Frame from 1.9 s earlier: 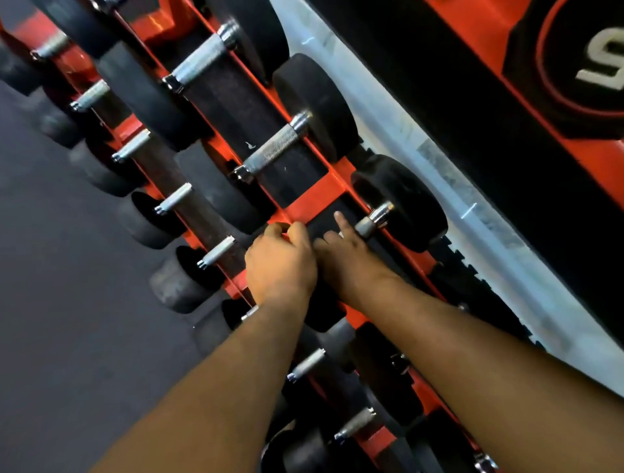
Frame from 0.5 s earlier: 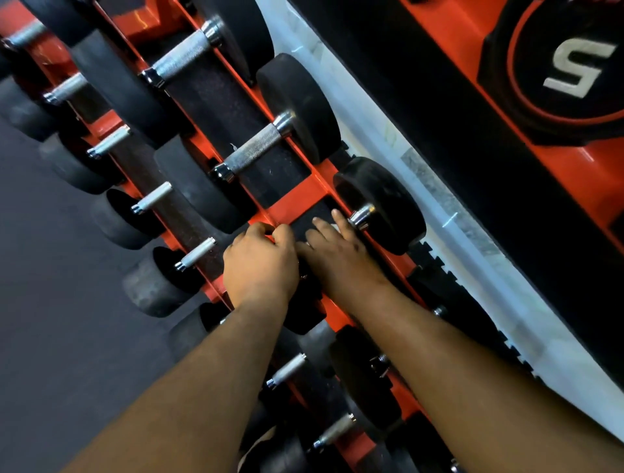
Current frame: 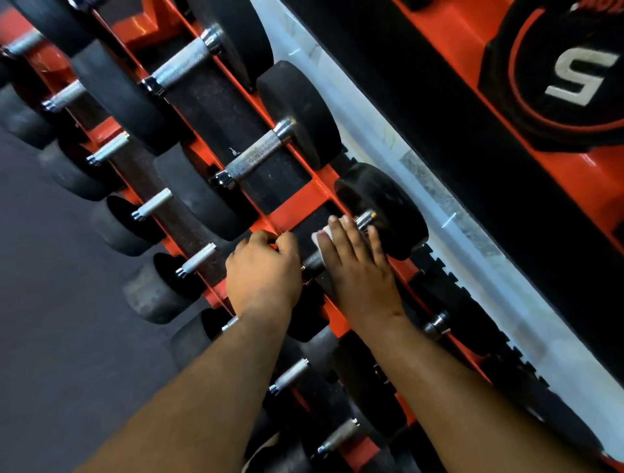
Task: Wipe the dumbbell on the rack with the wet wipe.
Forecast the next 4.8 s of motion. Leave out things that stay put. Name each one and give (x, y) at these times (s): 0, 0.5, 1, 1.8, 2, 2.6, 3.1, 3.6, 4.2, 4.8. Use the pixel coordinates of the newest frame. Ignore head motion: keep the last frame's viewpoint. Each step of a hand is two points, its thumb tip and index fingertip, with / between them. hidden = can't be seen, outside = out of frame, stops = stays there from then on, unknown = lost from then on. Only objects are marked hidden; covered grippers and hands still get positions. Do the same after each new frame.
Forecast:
white wet wipe: (330, 234) (354, 255) (338, 252) (332, 244) (330, 246) (327, 240) (325, 241) (327, 246) (318, 249) (330, 269)
right hand: (338, 265)/(328, 229) (355, 269)/(348, 263) (343, 252)/(338, 252) (338, 215)/(330, 221) (327, 225)/(330, 230) (326, 214)/(326, 230) (324, 225)/(321, 232) (330, 212)/(326, 231) (327, 228)/(315, 242) (323, 273)/(313, 273)

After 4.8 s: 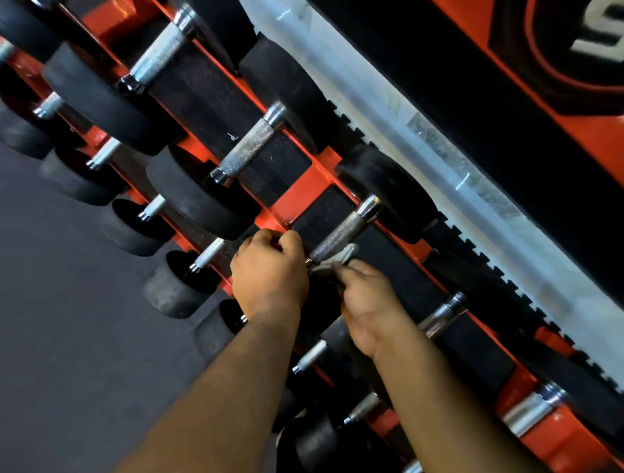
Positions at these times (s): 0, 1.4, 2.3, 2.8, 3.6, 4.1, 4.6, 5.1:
white wet wipe: (337, 259) (320, 260) (219, 175) (248, 149) (249, 143) (244, 142) (247, 139) (249, 131)
left hand: (281, 234)/(284, 250) (273, 230)/(282, 249) (165, 131)/(183, 148) (166, 127)/(186, 146) stops
right hand: (331, 265)/(321, 265) (336, 287)/(304, 261) (245, 184)/(217, 156) (246, 191)/(221, 160) (226, 177)/(223, 165) (231, 177)/(215, 157) (251, 173)/(231, 147) (260, 158)/(247, 124)

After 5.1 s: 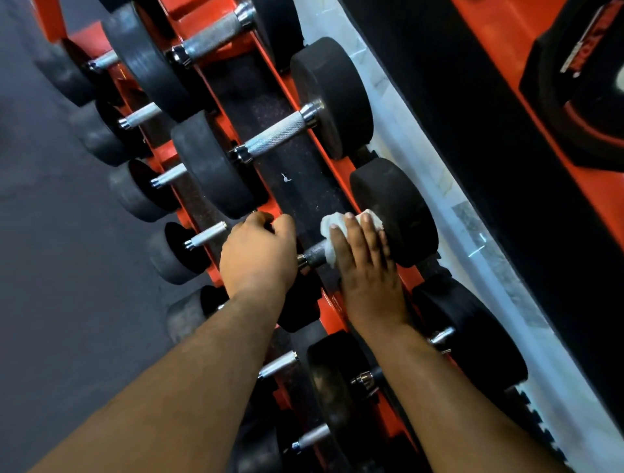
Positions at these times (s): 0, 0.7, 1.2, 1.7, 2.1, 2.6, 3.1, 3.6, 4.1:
white wet wipe: (343, 230) (363, 266) (342, 243) (331, 250) (328, 246) (320, 250) (317, 272) (313, 249) (259, 144)
left hand: (276, 217)/(281, 229) (275, 217)/(278, 221) (278, 216)/(280, 222) (275, 216)/(279, 230) (276, 217)/(279, 222) (276, 217)/(282, 228) (280, 215)/(281, 228) (281, 226)/(276, 223) (193, 104)/(195, 106)
right hand: (347, 259)/(342, 222) (366, 271)/(371, 262) (348, 221)/(337, 225) (317, 235)/(312, 236) (323, 227)/(328, 227) (315, 225)/(316, 232) (313, 280)/(302, 275) (317, 286)/(293, 254) (279, 165)/(263, 127)

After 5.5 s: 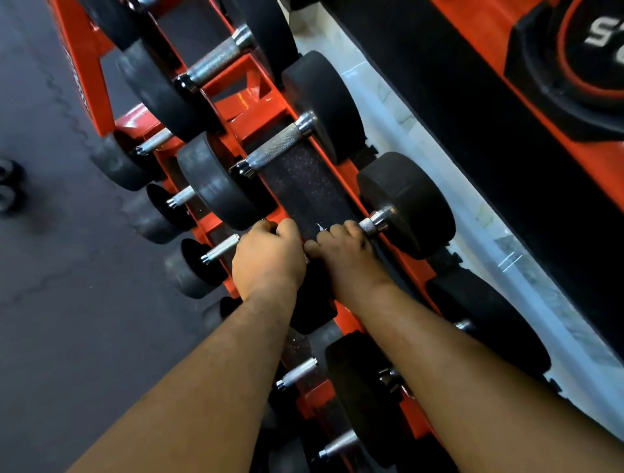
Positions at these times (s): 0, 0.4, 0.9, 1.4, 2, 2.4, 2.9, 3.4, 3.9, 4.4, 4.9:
white wet wipe: hidden hidden hidden (369, 222) (352, 237) (348, 237) (350, 237) (340, 242) (336, 246) (333, 260) (348, 234)
right hand: (323, 266)/(320, 260) (328, 249)/(326, 246) (340, 241)/(340, 232) (345, 257)/(340, 226) (366, 213)/(355, 212) (354, 209)/(351, 218) (360, 202)/(357, 213) (349, 209)/(347, 220) (341, 217)/(330, 229) (322, 251)/(323, 248) (347, 212)/(353, 217)

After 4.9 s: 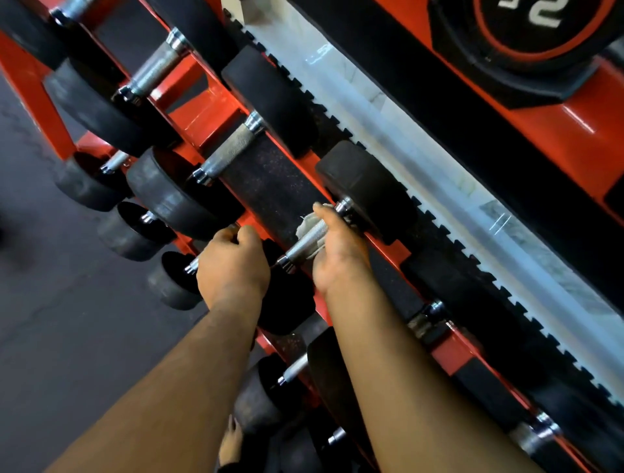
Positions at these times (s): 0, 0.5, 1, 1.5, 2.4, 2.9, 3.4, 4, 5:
white wet wipe: (313, 230) (304, 266) (236, 200) (224, 146) (222, 148) (226, 150) (239, 140) (235, 131) (238, 144)
left hand: (240, 229)/(250, 249) (240, 230)/(251, 243) (179, 201)/(190, 202) (160, 131)/(177, 155) (153, 131)/(168, 146) (152, 129)/(164, 139) (152, 130)/(164, 139) (153, 130)/(168, 145) (156, 129)/(168, 150)
right hand: (309, 207)/(316, 213) (295, 274)/(288, 267) (239, 205)/(232, 182) (228, 191)/(208, 165) (227, 183)/(209, 159) (235, 191)/(213, 159) (240, 178)/(222, 143) (234, 163)/(230, 121) (232, 119)/(235, 125)

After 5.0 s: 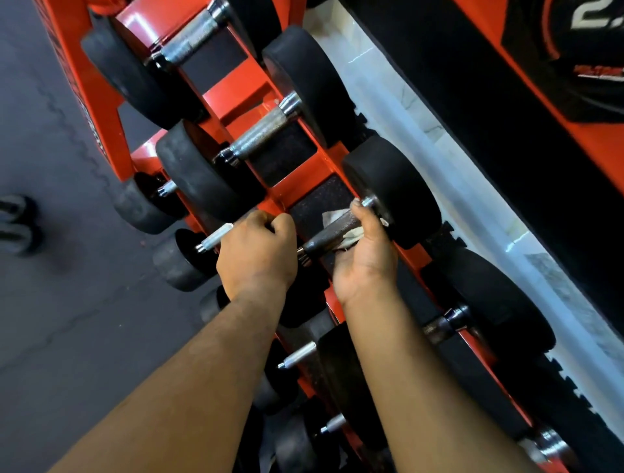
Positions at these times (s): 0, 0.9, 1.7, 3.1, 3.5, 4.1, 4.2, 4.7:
white wet wipe: (346, 228) (323, 248) (323, 235) (326, 232) (285, 192) hidden hidden hidden
left hand: (272, 217)/(279, 235) (272, 219)/(278, 238) (271, 216)/(280, 239) (280, 223)/(274, 222) (224, 168)/(226, 184) (196, 97)/(203, 124) stops
right hand: (347, 205)/(342, 204) (322, 224)/(305, 237) (317, 280)/(289, 248) (317, 273)/(299, 249) (297, 213)/(275, 185) (238, 152)/(227, 143) (240, 155)/(231, 153) (243, 170)/(238, 162)

